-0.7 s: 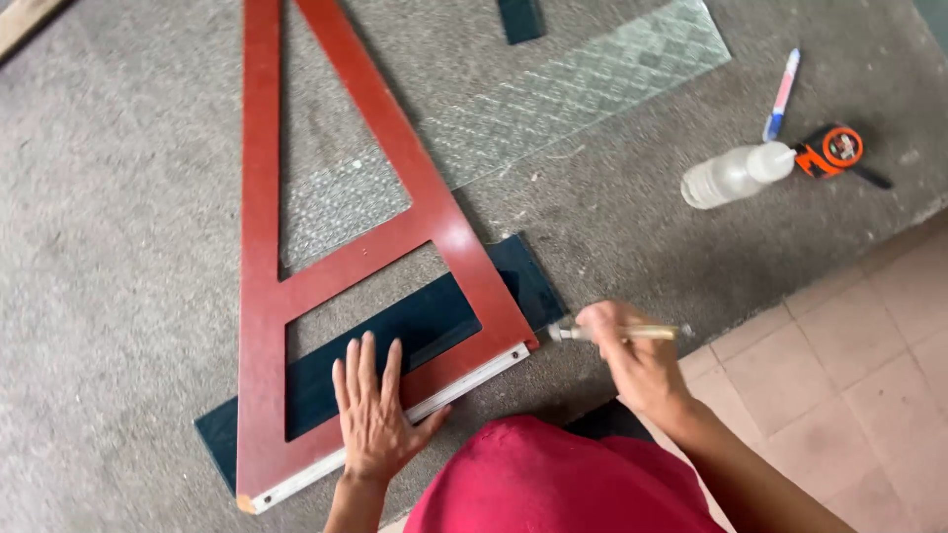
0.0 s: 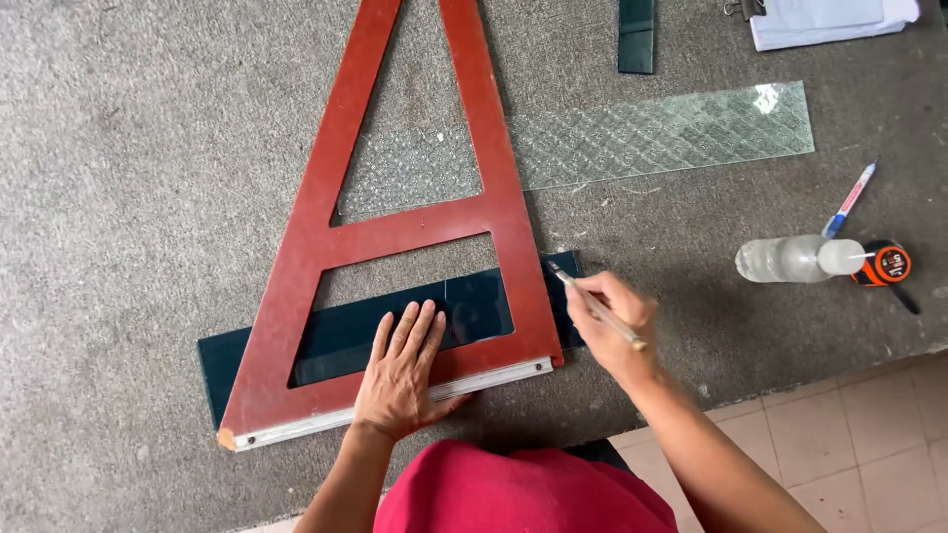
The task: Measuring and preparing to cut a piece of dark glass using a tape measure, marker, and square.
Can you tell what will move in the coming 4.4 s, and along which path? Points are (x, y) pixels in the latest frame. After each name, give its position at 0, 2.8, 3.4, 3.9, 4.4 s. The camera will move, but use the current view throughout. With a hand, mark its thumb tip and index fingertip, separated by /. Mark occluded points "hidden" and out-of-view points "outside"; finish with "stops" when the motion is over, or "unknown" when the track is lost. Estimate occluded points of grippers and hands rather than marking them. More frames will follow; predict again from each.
red triangular square: (407, 231) (103, 239) stops
long dark glass pane: (388, 338) (507, 350) (593, 237) (549, 267) (574, 254)
glass cutter with brass tip: (597, 306) (715, 238) stops
left hand: (466, 393)/(438, 314) (383, 368)/(387, 343) (552, 176)/(515, 193) (589, 322)/(605, 226) (593, 310)/(626, 206)
right hand: (568, 287)/(574, 289) (697, 375)/(672, 400) (742, 390)/(682, 402) (659, 443)/(621, 440) (692, 449)/(653, 435)

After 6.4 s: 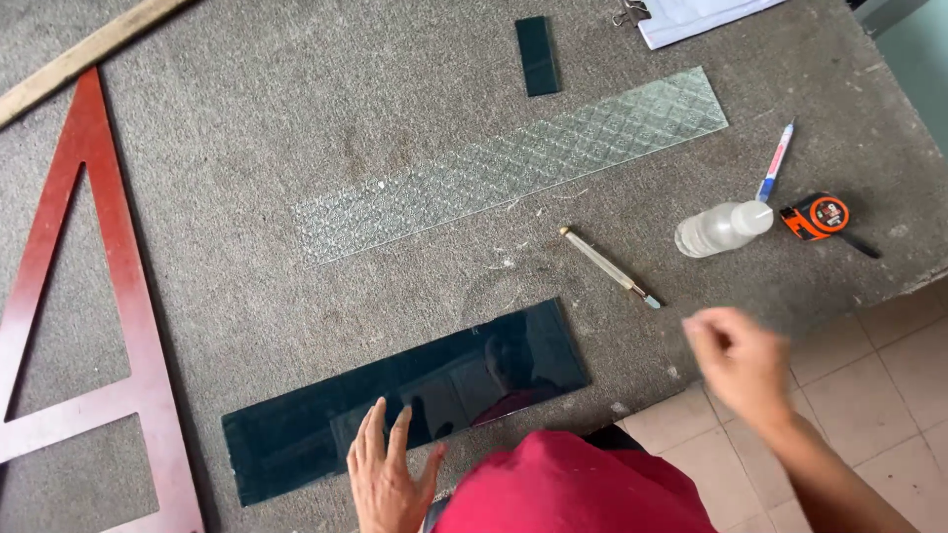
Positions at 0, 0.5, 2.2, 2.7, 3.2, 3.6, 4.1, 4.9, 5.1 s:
red triangular square: (74, 415) (74, 415) (147, 463) (184, 425) (231, 376) (354, 309) (362, 302) (354, 309) (352, 314)
long dark glass pane: (407, 400) (351, 405) stops
glass cutter with brass tip: (609, 266) (609, 266) (609, 266) (570, 262) (575, 437) (542, 421) (545, 398) (566, 351) (558, 347)
white and blue marker: (775, 163) (778, 174) (590, 216) (599, 220) stops
left hand: (448, 449)/(408, 411) (496, 417)/(430, 375) outside unknown
right hand: (698, 326)/(697, 323) (777, 156)/(791, 139) (602, 243)/(581, 241) (561, 288)/(558, 270) (545, 450)/(536, 444) (518, 423)/(513, 426) (520, 407)/(520, 416) (541, 343)/(527, 340) (514, 343)/(516, 333)

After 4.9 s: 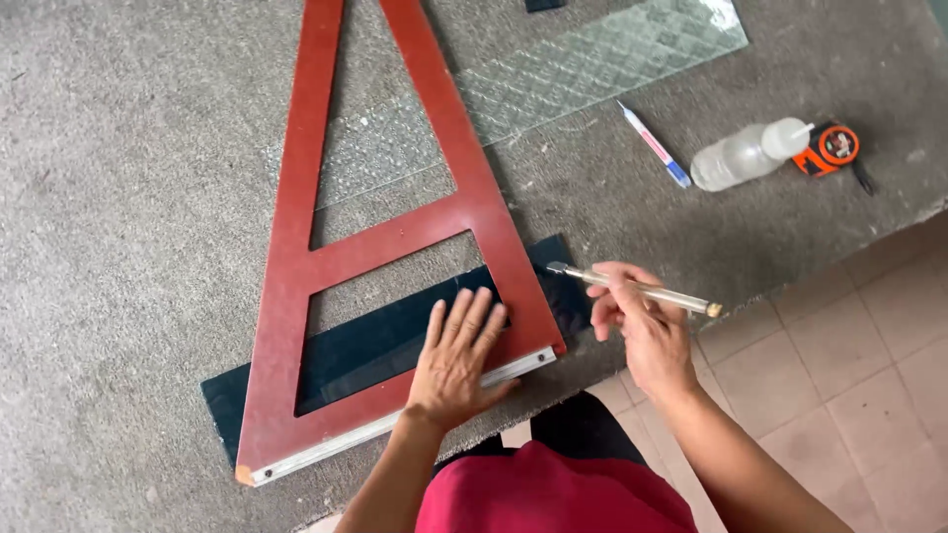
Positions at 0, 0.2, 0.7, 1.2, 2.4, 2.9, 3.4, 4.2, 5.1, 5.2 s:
red triangular square: (388, 241) (369, 246) (351, 253) (349, 269) (131, 335) (173, 503) outside stops
long dark glass pane: (393, 343) (393, 343) (393, 343) (393, 343) (393, 343) (360, 361) (415, 391) (529, 271) (481, 255) (473, 258)
glass cutter with brass tip: (634, 287) (621, 282) (591, 287) (578, 301) (663, 198) stops
left hand: (513, 389)/(500, 310) (518, 391)/(508, 318) (522, 393)/(514, 320) (523, 400)/(517, 326) (334, 417)/(334, 407) unknown
right hand: (618, 279)/(597, 276) (582, 279)/(581, 268) (553, 274)/(556, 274) (537, 283)/(549, 292) (589, 277)/(605, 259) (526, 274)/(571, 284) (584, 373)/(571, 383) (687, 434)/(664, 425) (621, 421)/(584, 428) (635, 446)/(630, 437)

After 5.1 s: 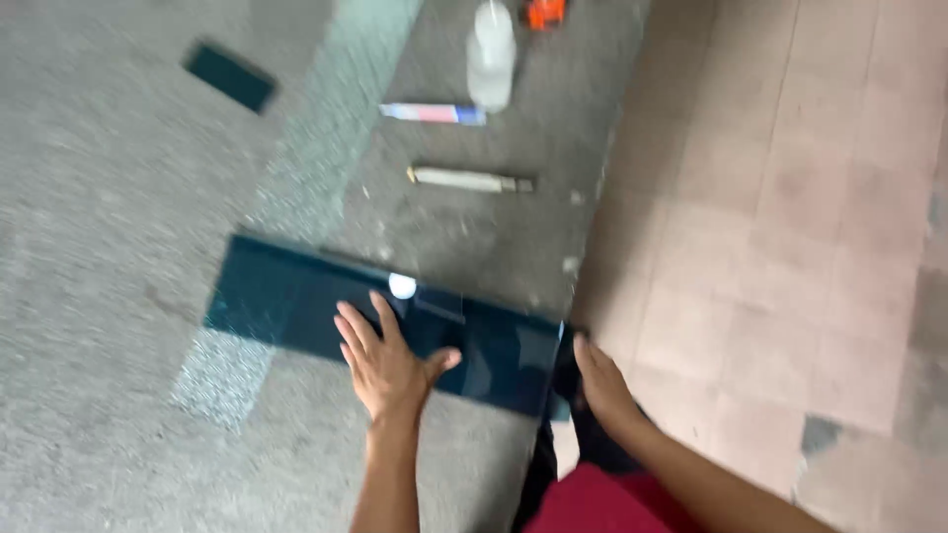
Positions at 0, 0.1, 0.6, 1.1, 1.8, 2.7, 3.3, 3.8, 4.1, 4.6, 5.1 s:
long dark glass pane: (397, 326) (394, 333) (432, 297) (407, 339) (428, 334) (432, 316) (426, 321) (418, 291) (422, 301) (368, 338) (368, 353)
clear plastic squeeze bottle: (490, 58) (490, 58) (490, 58) (543, 178) (590, 273) (579, 319) (554, 88) stops
left hand: (466, 349)/(372, 300) (457, 357)/(368, 319) (521, 403)/(517, 417) (590, 380)/(595, 375) (579, 378)/(590, 378) (587, 359)/(605, 359) (571, 370)/(598, 364) (552, 353)/(569, 344) (542, 365)/(559, 358) (445, 460)/(465, 460) (365, 403)/(357, 406)
right hand: (582, 342)/(571, 371) (605, 350)/(602, 346) (505, 90)/(524, 4) (565, 229)/(516, 201) (619, 314)/(577, 299) (609, 369)/(563, 340) (565, 137)/(569, 84) (636, 215)/(618, 186) (592, 330)/(588, 328) (504, 350)/(509, 343) (370, 189)/(374, 202)

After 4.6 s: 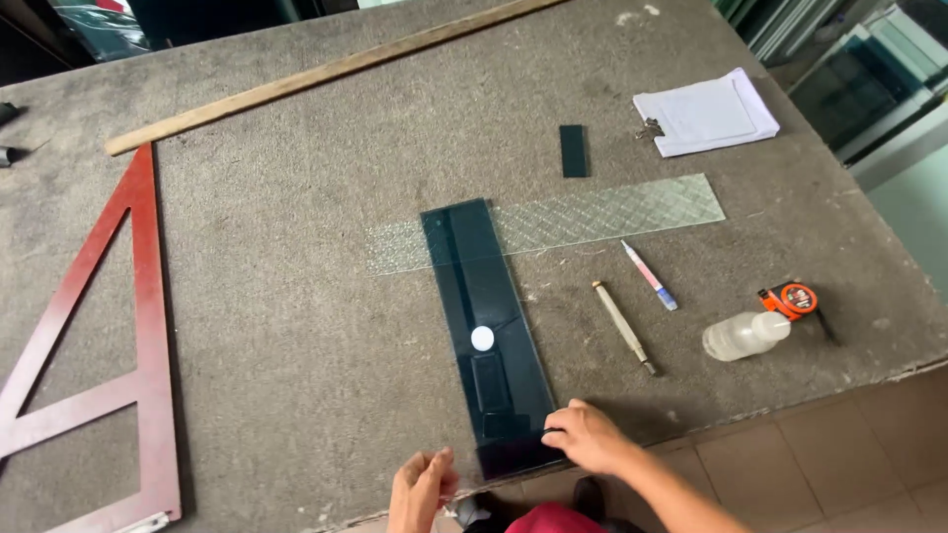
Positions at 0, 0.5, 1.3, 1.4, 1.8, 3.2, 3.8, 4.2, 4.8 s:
long dark glass pane: (486, 335) (476, 342) (475, 309) (450, 314) (419, 356) (407, 385) stops
white and blue marker: (649, 275) (649, 275) (649, 275) (649, 275) (649, 266) hidden (488, 388) (512, 369) (504, 355)
orange and black tape measure: (789, 301) (789, 301) (789, 301) (789, 301) (789, 301) (757, 235) (460, 440) (471, 403) (474, 400)
small dark glass offcut: hidden (562, 249) (556, 166) stops
left hand: (443, 451)/(449, 470) (443, 364)/(431, 363) (447, 322)/(452, 326) (421, 334)/(427, 338) (394, 390)/(389, 388) (196, 301)/(206, 280) (438, 402)/(464, 407) (484, 411)/(458, 391) (453, 357)/(481, 374)
right hand: (548, 439)/(555, 441) (586, 266)/(579, 274) (623, 242)/(623, 238) (639, 268)/(641, 256) (645, 272)/(636, 259) (713, 281)/(727, 225) (445, 466)/(442, 394) (497, 399)/(492, 379) (493, 384)/(487, 361)

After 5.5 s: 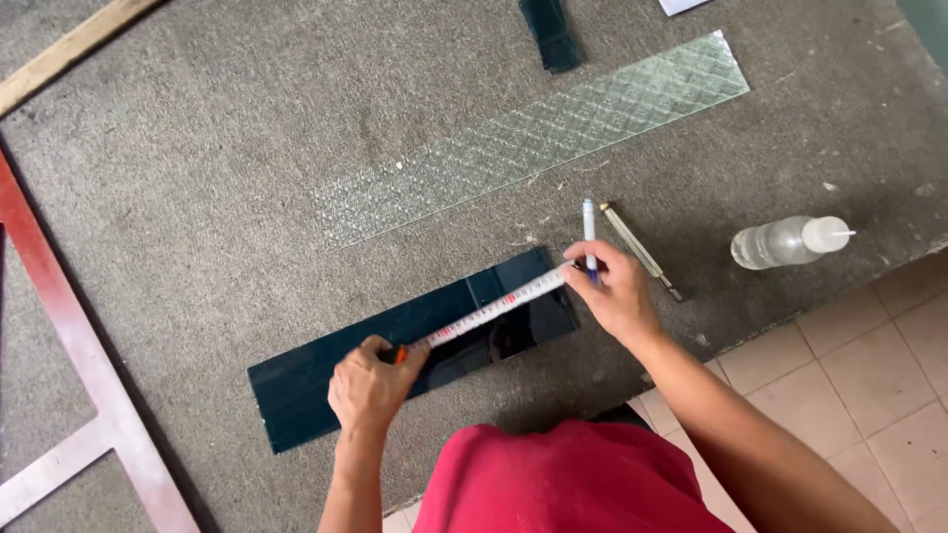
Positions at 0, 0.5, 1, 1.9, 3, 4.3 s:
white and blue marker: (590, 240) (624, 284) (588, 300) (584, 304) (628, 379) (618, 365)
orange and black tape measure: (391, 355) (390, 340) (395, 338) (396, 342) (405, 400) (418, 391)
left hand: (426, 353)/(395, 358) (416, 335)/(393, 337) (422, 336)/(395, 336) (423, 338)/(394, 337) (432, 395)/(405, 396) (445, 391)/(415, 390)
right hand: (564, 277)/(566, 261) (610, 289)/(598, 265) (561, 296)/(556, 286) (555, 295)/(552, 291) (587, 370)/(585, 360) (584, 354)/(580, 350)

